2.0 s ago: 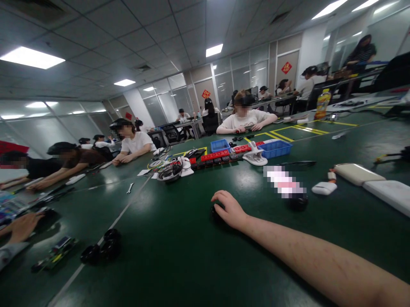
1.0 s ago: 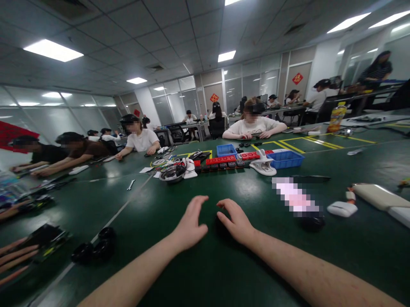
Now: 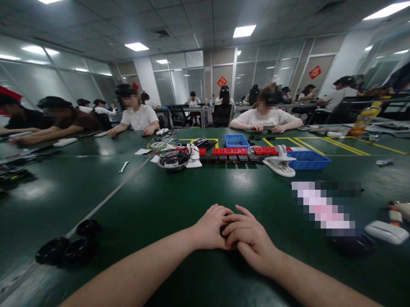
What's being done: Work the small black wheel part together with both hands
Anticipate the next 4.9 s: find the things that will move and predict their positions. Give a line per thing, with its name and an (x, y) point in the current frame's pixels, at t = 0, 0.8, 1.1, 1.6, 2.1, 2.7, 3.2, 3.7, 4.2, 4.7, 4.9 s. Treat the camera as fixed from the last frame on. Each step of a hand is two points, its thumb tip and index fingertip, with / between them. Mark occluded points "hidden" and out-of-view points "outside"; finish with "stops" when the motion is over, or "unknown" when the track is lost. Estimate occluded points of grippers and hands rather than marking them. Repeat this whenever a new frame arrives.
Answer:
small black wheel: (227, 233) (235, 228) (231, 231) (229, 239) (235, 231) (232, 232) (226, 233) (232, 231) (232, 230) (225, 234) (228, 237)
left hand: (235, 250)/(238, 223) (242, 247)/(232, 226) (237, 249)/(232, 228) (234, 257)/(235, 237) (243, 252)/(239, 224) (237, 249)/(235, 228) (232, 250)/(236, 230) (241, 253)/(238, 224) (238, 248)/(232, 226) (231, 252)/(235, 233) (235, 257)/(239, 228)
right hand: (241, 241)/(230, 252) (228, 226)/(235, 223) (232, 229)/(226, 226) (240, 244)/(233, 247) (227, 229)/(231, 223) (229, 231)/(231, 227) (241, 251)/(231, 262) (226, 232)/(229, 224) (227, 230)/(231, 225) (238, 248)/(230, 258) (232, 248)/(222, 241)

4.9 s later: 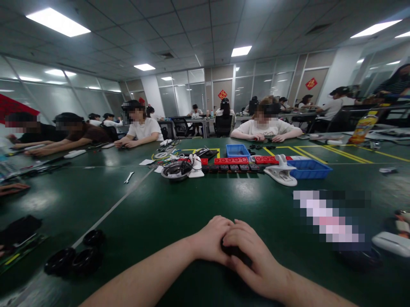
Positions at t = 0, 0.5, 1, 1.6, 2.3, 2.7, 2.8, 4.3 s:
small black wheel: (231, 247) (235, 239) (235, 239) (227, 244) (234, 240) (236, 237) (233, 234) (227, 227)
black round wheel cap: hidden hidden hidden hidden hidden (240, 233) (246, 218) hidden
left hand: (238, 269)/(242, 239) (242, 264)/(239, 232) (242, 262)/(240, 232) (232, 263)/(235, 246) (239, 259)/(236, 239) (241, 258)/(234, 238) (240, 251)/(232, 232) (232, 259)/(225, 214)
right hand: (234, 258)/(224, 250) (229, 242)/(228, 228) (230, 240)/(231, 232) (241, 256)/(229, 261) (230, 243)/(229, 228) (236, 237)/(231, 225) (242, 222)/(238, 210) (227, 238)/(219, 225)

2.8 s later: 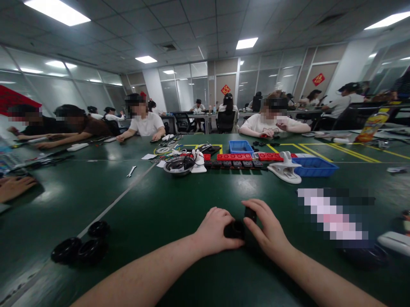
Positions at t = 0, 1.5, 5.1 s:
small black wheel: (234, 229) (228, 227) (396, 267)
left hand: (243, 246)/(236, 227) (235, 254)/(228, 209) unknown
right hand: (246, 218)/(242, 206) (231, 233)/(222, 220) unknown

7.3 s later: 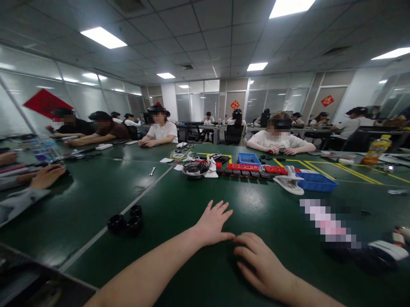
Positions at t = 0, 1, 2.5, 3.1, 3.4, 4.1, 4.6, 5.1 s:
small black wheel: (116, 223) (117, 221) (222, 236) (224, 238) (224, 237) (241, 223) (240, 229) (238, 230)
left hand: (236, 233)/(232, 208) (126, 215)/(126, 218) (232, 238)/(232, 238) (232, 238)/(233, 238) (232, 243)/(232, 236) (243, 235)/(243, 209) (242, 236)/(240, 225) (243, 245)/(244, 231)
right hand: (245, 265)/(235, 258) (238, 238)/(233, 235) unknown

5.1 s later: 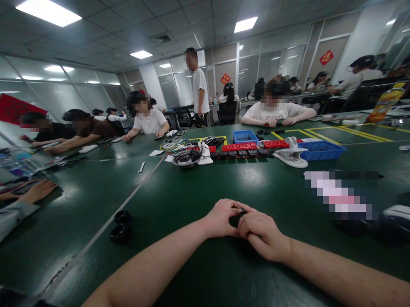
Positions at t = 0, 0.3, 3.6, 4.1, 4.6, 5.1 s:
small black wheel: (237, 221) (242, 222) (251, 221) (251, 221) (250, 222) (243, 219)
right hand: (249, 231)/(244, 242) (246, 229)/(238, 217) (244, 219)/(237, 210) (244, 217)/(238, 209) (246, 214)/(241, 206) (238, 222)/(240, 214)

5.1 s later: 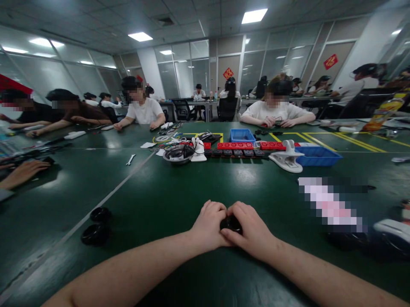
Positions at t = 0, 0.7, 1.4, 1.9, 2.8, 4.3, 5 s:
small black wheel: (231, 226) (231, 227) (223, 229) (224, 236) (225, 232) (224, 231) (232, 232)
left hand: (237, 244)/(232, 220) (238, 254)/(232, 215) (229, 247)/(232, 227) (231, 256)/(238, 227) (231, 249)/(234, 228) (228, 249)/(234, 230) (237, 261)/(238, 229)
right hand: (225, 229)/(229, 220) (226, 238)/(223, 217) (232, 240)/(221, 239) (238, 254)/(223, 254) (232, 239)/(223, 239) (236, 247)/(225, 250) unknown

